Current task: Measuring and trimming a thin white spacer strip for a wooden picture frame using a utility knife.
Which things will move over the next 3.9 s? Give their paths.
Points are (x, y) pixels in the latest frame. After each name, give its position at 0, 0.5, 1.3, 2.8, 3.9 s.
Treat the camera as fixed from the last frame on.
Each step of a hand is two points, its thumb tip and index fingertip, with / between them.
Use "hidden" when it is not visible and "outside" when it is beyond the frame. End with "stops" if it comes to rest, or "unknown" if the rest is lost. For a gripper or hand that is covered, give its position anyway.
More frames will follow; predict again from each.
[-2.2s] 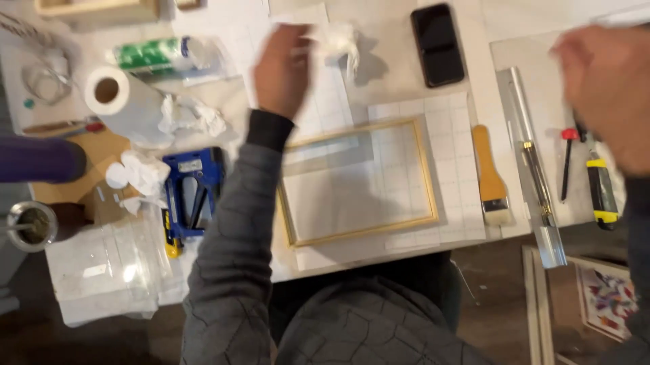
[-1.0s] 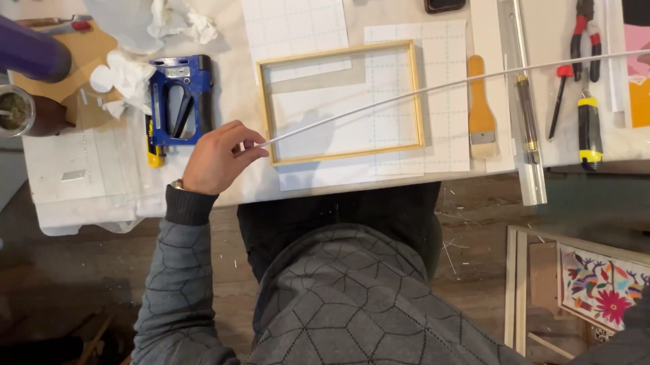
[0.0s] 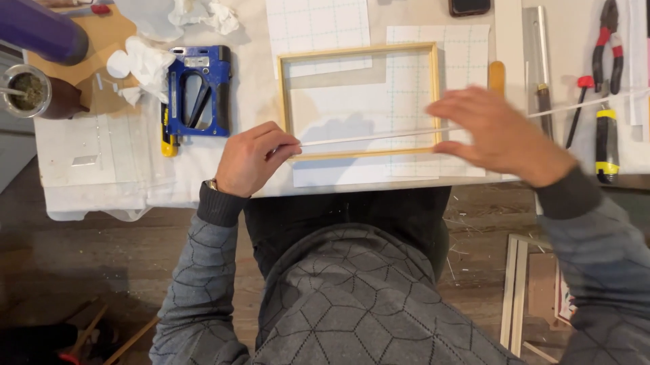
long white spacer strip: (472, 126) (447, 126) (452, 135) (537, 129) (533, 137)
left hand: (297, 149)/(293, 146) (282, 150)/(277, 145) (299, 161)/(295, 155) (425, 156)/(428, 142) (431, 153)/(434, 143)
right hand: (437, 151)/(433, 110) (440, 128)/(435, 130) (417, 142)/(421, 144) (440, 144)/(443, 144) (572, 139)/(577, 144)

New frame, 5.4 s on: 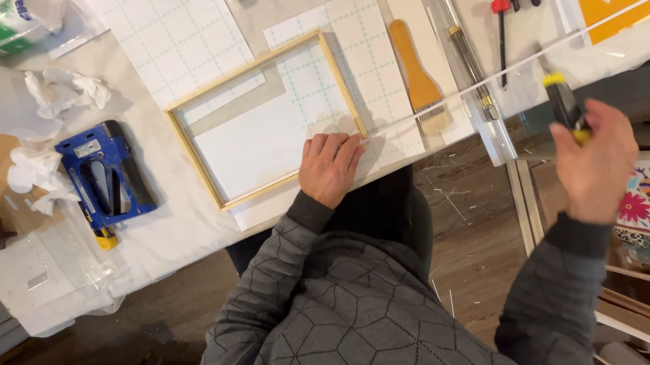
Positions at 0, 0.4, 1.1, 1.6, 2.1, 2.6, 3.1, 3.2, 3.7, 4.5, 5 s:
black and yellow utility knife: (564, 101) (602, 114) (443, 170) (394, 180) (396, 174) (400, 173) (399, 172) (400, 173) (398, 177) (392, 180) (423, 148)
right hand: (556, 135)/(587, 116) (597, 150)/(597, 138) (449, 183)/(478, 167) (390, 192)/(399, 173) (390, 192)/(389, 174) (389, 195)/(388, 175) (388, 194)/(389, 174) (388, 195)/(390, 175) (389, 197)/(390, 178) (383, 200)/(385, 182) (400, 182)/(400, 166)

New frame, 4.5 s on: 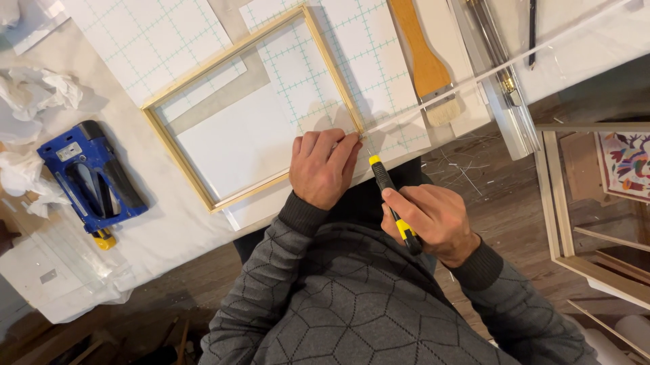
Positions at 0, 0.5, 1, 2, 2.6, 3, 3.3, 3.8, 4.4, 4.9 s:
long white spacer strip: (463, 84) (461, 88) (459, 98) outside stops
short white spacer strip: hidden hidden hidden (304, 199) (330, 202) (358, 176) (369, 166) (376, 156) (382, 153) (381, 152)
black and yellow utility knife: (391, 195) (428, 157) (380, 95) (556, 81) (544, 122) (536, 148) (509, 186) (508, 176) (498, 172) (500, 170)
wooden picture frame with glass: (255, 111) (255, 111) (241, 106) (228, 102) stops
wide brush with orange handle: (427, 63) (427, 63) (427, 63) (427, 63) (449, 3) (427, 4) stops
white sheet with green grid: (335, 67) (335, 67) (317, 65) stops
left hand: (359, 144)/(355, 133) (357, 145)/(355, 128) (347, 143)/(346, 127) (390, 166)/(398, 156) (406, 187)/(412, 182) (427, 156)/(445, 144) (434, 146)/(456, 126) (431, 141)/(457, 118) stops
right hand: (387, 205)/(388, 189) (406, 186)/(404, 173) (384, 119)/(360, 112) (497, 111)/(498, 99) (431, 34)/(466, 17) (529, 161)/(539, 130) (494, 195)/(513, 166) (485, 192)/(501, 162) (474, 194)/(483, 163) (475, 193)/(484, 162)

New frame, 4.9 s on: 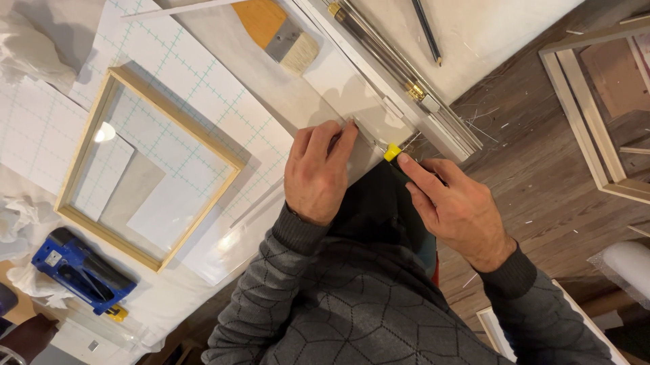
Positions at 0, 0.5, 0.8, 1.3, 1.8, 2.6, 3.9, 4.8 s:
short white spacer strip: (282, 182) (282, 184) (282, 182) (282, 186) (285, 192) (224, 292) (207, 289) (194, 336)
black and yellow utility knife: (407, 167) (406, 168) (404, 167) (402, 169) (420, 182) (321, 199) (229, 242) (312, 127)
left hand: (339, 151)/(352, 122) (341, 148)/(352, 120) (342, 147)/(350, 121) (342, 147)/(347, 121) (342, 150)/(348, 122) (283, 265)/(267, 237) (189, 300)/(175, 301) (205, 314)/(197, 306)
right hand: (409, 188)/(401, 157) (411, 185)/(404, 151) (411, 183)/(404, 149) (409, 184)/(402, 149) (423, 193)/(426, 156) (311, 213)/(320, 192) (231, 276)/(231, 264) (309, 147)/(299, 120)

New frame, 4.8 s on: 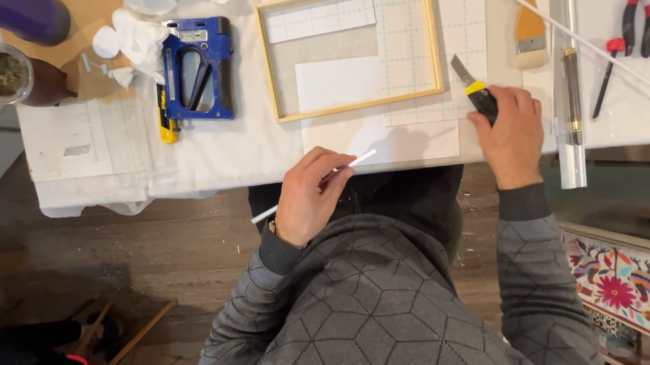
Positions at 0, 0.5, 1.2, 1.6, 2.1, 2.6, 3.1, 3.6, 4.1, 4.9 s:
short white spacer strip: (315, 187) (312, 194) (309, 198) (303, 205) (298, 207) (297, 206) (293, 206) (297, 207) (307, 209) (314, 198)
black and yellow utility knife: (485, 104) (462, 145) (409, 173) (369, 184) (352, 183) (352, 184) (351, 186) hidden hidden (398, 211)
left hand: (350, 172)/(351, 159) (347, 175)/(347, 163) (343, 179)/(345, 170) (341, 182)/(343, 173) (343, 186)/(344, 177) (343, 187)/(343, 180) (342, 186)/(343, 180) (346, 188)/(347, 182) (352, 191)/(354, 174) (356, 193)/(352, 178)
right hand: (470, 117)/(492, 91) (474, 136)/(462, 136) (406, 176)/(402, 153) (373, 186)/(372, 178) (354, 185)/(357, 179) (356, 187)/(357, 181) (356, 188)/(355, 182) (359, 193)/(361, 187) (362, 199)/(364, 191) (371, 187)/(372, 191)

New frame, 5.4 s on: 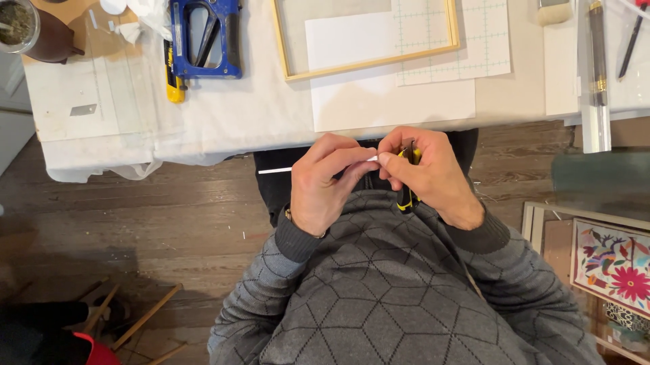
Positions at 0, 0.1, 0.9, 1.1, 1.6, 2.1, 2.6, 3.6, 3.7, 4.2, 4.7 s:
short white spacer strip: (319, 165) (319, 166) (317, 163) (323, 164) (104, 187) (268, 152) (318, 185) (323, 170) (323, 170) (312, 173) (308, 176)
black and yellow utility knife: (407, 179) (407, 179) (408, 180) (412, 182) (561, 229) (456, 221) (441, 214) (392, 193) (392, 192) (403, 217) (391, 217)
left hand: (373, 165)/(371, 148) (374, 166)/(371, 150) (377, 168)/(376, 151) (376, 172)/(373, 157) outside/(22, 215) (272, 154)/(270, 149) (367, 185)/(369, 173) (380, 194)/(382, 179) (380, 194)/(382, 179) (362, 175)/(364, 163) (352, 171)/(352, 157)
right hand: (383, 157)/(380, 160) (382, 157)/(381, 161) (386, 158)/(384, 160) (390, 160)/(390, 163) (580, 192)/(580, 192) (466, 195)/(456, 188) (403, 187)/(401, 170) (394, 193)/(398, 182) (393, 192)/(398, 183) (400, 199)/(387, 185) (389, 237)/(374, 200)

